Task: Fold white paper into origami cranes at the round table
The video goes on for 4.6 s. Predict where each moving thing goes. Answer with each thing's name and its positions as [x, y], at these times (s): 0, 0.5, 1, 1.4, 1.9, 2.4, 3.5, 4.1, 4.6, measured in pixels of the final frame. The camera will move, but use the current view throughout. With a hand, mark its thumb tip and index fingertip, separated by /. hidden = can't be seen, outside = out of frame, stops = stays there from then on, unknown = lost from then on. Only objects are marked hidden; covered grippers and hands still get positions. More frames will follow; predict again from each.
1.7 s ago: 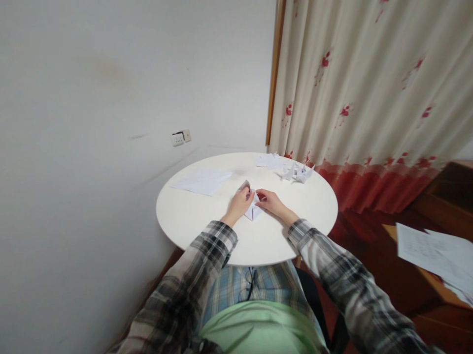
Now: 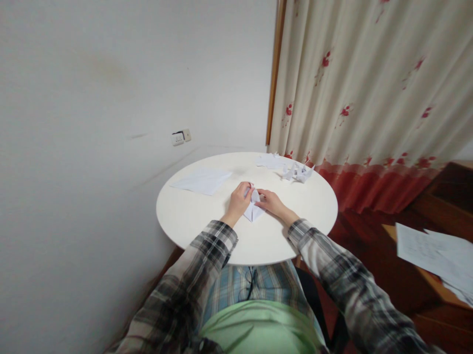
right hand: [256, 204]/[253, 192] [257, 204]/[253, 194] [257, 204]/[253, 194] [257, 204]/[254, 196] [257, 203]/[256, 198] [257, 197]/[263, 203] [256, 197]/[258, 204] stops

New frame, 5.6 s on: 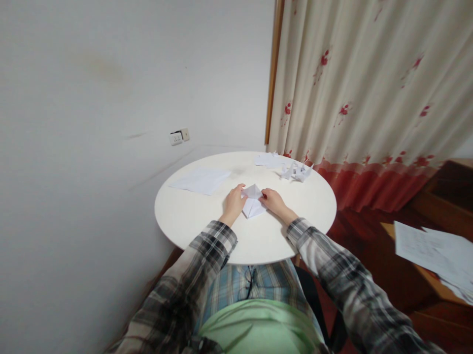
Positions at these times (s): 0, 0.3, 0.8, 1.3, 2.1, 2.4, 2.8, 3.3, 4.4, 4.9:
left hand: [246, 197]/[246, 187] [248, 199]/[246, 191] [249, 199]/[246, 192] [247, 196]/[245, 190] [250, 202]/[250, 187] [250, 201]/[246, 187] [249, 198]/[244, 195] [246, 197]/[245, 199] [251, 196]/[247, 197] [252, 203]/[251, 195]

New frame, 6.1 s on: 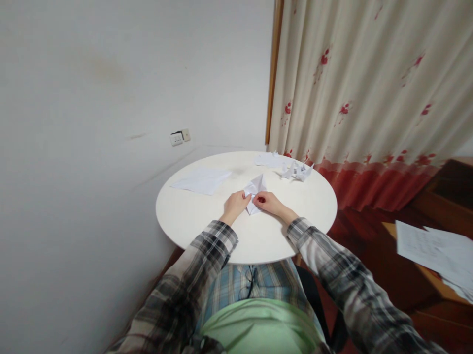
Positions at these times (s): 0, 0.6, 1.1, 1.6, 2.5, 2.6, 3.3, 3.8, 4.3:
left hand: [250, 195]/[245, 202] [252, 193]/[249, 204] [251, 197]/[250, 203] [251, 198]/[249, 203] [252, 198]/[249, 205] [252, 198]/[250, 205] [254, 198]/[250, 206] [250, 194]/[250, 205] [254, 201]/[255, 203]
right hand: [258, 203]/[254, 204] [255, 205]/[254, 206] [253, 206]/[254, 206] [252, 207]/[253, 206] [251, 210]/[253, 207] [251, 210]/[253, 207] [258, 203]/[254, 205] stops

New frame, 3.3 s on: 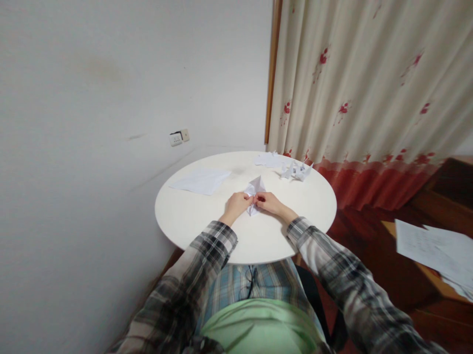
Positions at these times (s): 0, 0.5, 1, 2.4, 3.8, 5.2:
left hand: [254, 198]/[250, 206] [250, 194]/[250, 205] [254, 201]/[255, 203] [260, 209]/[255, 199] [257, 205]/[253, 192] [254, 201]/[252, 198]

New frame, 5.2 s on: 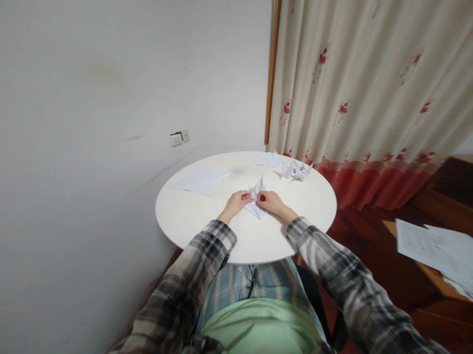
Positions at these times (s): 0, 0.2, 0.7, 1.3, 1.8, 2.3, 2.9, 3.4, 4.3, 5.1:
right hand: [258, 202]/[258, 202] [256, 201]/[258, 200] [258, 201]/[258, 201] [257, 201]/[257, 199] [257, 200]/[258, 200] [262, 197]/[260, 197] [263, 196]/[260, 198] [261, 199]/[257, 198] [259, 194]/[258, 185] [261, 188]/[258, 189]

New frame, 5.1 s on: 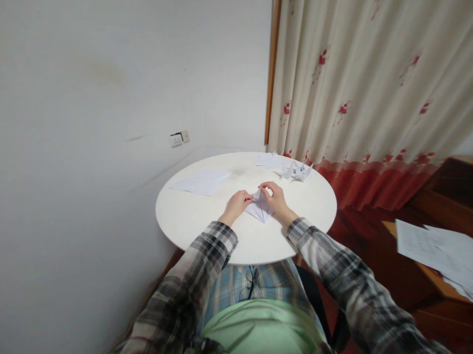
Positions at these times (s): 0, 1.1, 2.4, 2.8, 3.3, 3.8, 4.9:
right hand: [262, 188]/[259, 189] [264, 187]/[260, 187] [265, 187]/[261, 184] [257, 202]/[260, 186] [258, 203]/[259, 190] [256, 203]/[259, 193] [256, 195]/[260, 197]

